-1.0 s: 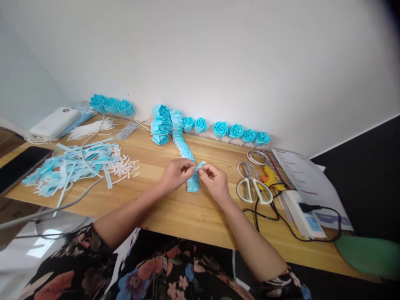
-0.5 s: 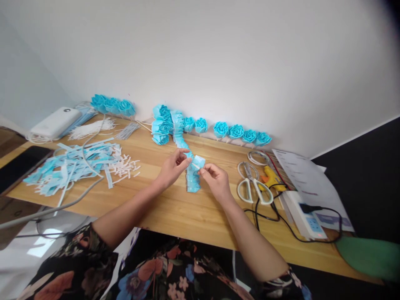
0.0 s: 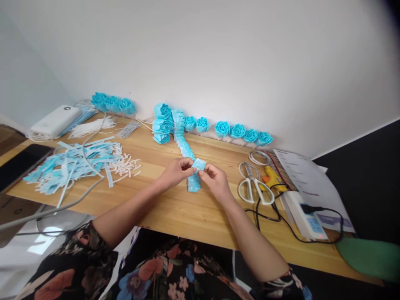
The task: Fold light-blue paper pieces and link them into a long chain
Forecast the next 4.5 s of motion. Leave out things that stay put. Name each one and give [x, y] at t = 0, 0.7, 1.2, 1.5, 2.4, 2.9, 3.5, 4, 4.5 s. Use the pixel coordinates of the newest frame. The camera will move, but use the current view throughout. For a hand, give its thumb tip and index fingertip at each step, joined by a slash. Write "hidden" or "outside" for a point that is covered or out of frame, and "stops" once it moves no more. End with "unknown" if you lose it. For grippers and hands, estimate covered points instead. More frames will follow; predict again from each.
small light-blue folded paper piece: [199, 164] [200, 161] [201, 163] [201, 164] [199, 163] [192, 168] [193, 181] [197, 183] [196, 200]
left hand: [198, 169]/[192, 171] [193, 162]/[191, 161] [196, 168]/[197, 166] [196, 169]/[197, 167] [186, 158]/[187, 161] [117, 160]/[117, 152] [190, 177]/[190, 181] [194, 178]/[192, 184] [181, 185]/[189, 185]
right hand: [199, 171]/[203, 177] [201, 169]/[200, 174] [201, 170]/[201, 175] [201, 171]/[200, 175] [202, 170]/[201, 174] [196, 175]/[196, 179] [199, 186]/[198, 189] [205, 185]/[204, 188] [205, 197]/[202, 201]

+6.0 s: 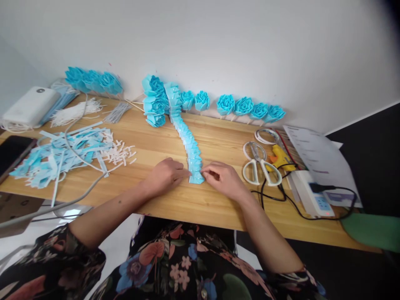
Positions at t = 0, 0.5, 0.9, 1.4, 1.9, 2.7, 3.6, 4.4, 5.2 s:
thin white tape roll: [267, 136] [267, 136] [267, 136] [267, 136] [268, 135] [232, 143] [215, 133] [217, 138] [223, 144]
white-handled scissors: [260, 167] [260, 167] [260, 167] [260, 167] [260, 167] [260, 167] [258, 165] [253, 193] [245, 187]
left hand: [183, 174]/[190, 176] [184, 174]/[189, 176] [183, 174]/[190, 176] [185, 176]/[185, 178] [183, 173]/[181, 176] [210, 167]/[227, 154] [208, 130]/[208, 145] [208, 134]/[211, 152] [219, 155]/[218, 165]
right hand: [206, 174]/[201, 175] [206, 173]/[196, 176] [217, 166]/[205, 163] [297, 140]/[285, 133] [276, 143]/[268, 138] [246, 153]/[238, 155] [254, 170]/[261, 158] [266, 199]/[230, 181] [261, 194]/[222, 177]

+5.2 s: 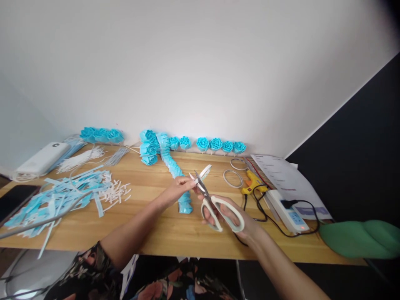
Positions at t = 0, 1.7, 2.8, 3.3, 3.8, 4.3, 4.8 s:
thin white tape roll: [203, 174] [220, 176] stops
white-handled scissors: [214, 204] [235, 198] [227, 193] stops
short white tape strip: hidden [211, 194] [193, 213] [184, 210] stops
left hand: [196, 182]/[199, 191] [209, 200]/[207, 201] [175, 210]/[180, 212] [172, 211]/[180, 212] [172, 211]/[179, 212] [176, 213]/[180, 213] [176, 213]/[181, 212]
right hand: [222, 206]/[200, 200] [230, 197]/[230, 189] [201, 212]/[200, 218] [190, 209]/[189, 217] [190, 208]/[189, 217] [190, 209]/[190, 219] [202, 214]/[194, 209]

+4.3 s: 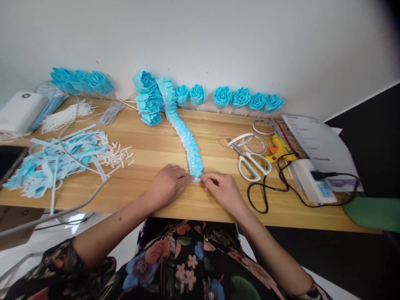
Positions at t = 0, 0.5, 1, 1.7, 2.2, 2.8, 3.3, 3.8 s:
thin white tape roll: [241, 141] [241, 141] [241, 141] [241, 141] [237, 144] [252, 136] [254, 139] [254, 139]
left hand: [187, 181]/[192, 181] [187, 181]/[193, 180] [186, 181]/[194, 179] [185, 180]/[192, 179] [185, 178]/[189, 179] [184, 180]/[188, 181] [192, 153]/[191, 155] [180, 134]/[181, 137]
right hand: [203, 177]/[203, 187] [219, 185]/[209, 179] [211, 184]/[197, 179] [261, 158]/[247, 146] [244, 143]/[238, 144] [257, 142]/[251, 139] outside/[171, 281] unknown

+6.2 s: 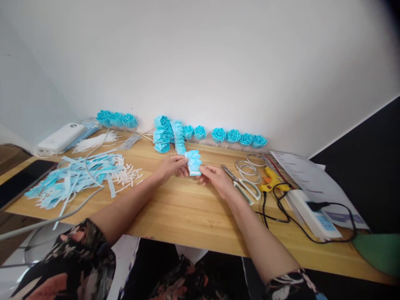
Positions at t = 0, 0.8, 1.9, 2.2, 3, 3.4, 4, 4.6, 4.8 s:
left hand: [192, 158]/[188, 166] [197, 168]/[191, 175] [196, 173]/[190, 174] [198, 173]/[192, 176] [195, 175]/[193, 177] stops
right hand: [200, 167]/[198, 173] [197, 171]/[197, 174] [200, 175]/[198, 175] [196, 175]/[197, 175] stops

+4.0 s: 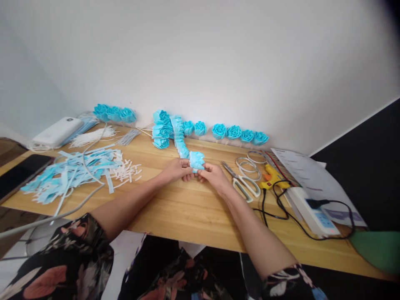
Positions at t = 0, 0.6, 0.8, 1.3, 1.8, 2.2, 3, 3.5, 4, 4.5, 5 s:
left hand: [196, 171]/[193, 173] [197, 171]/[192, 172] [195, 171]/[192, 173] [196, 170]/[191, 171] [195, 172]/[193, 173] [195, 170]/[191, 172] [193, 170]/[192, 172] [195, 173]/[193, 173] [194, 170]/[191, 171] [196, 171]/[191, 172] [199, 163]/[196, 173]
right hand: [197, 172]/[197, 173] [196, 171]/[196, 172] [196, 172]/[197, 173] [196, 170]/[196, 171] [196, 173]/[197, 173] [196, 171]/[196, 170] [197, 171]/[197, 172] [195, 173]/[196, 174] [199, 170]/[198, 172] [199, 171]/[199, 173] [204, 164]/[205, 167]

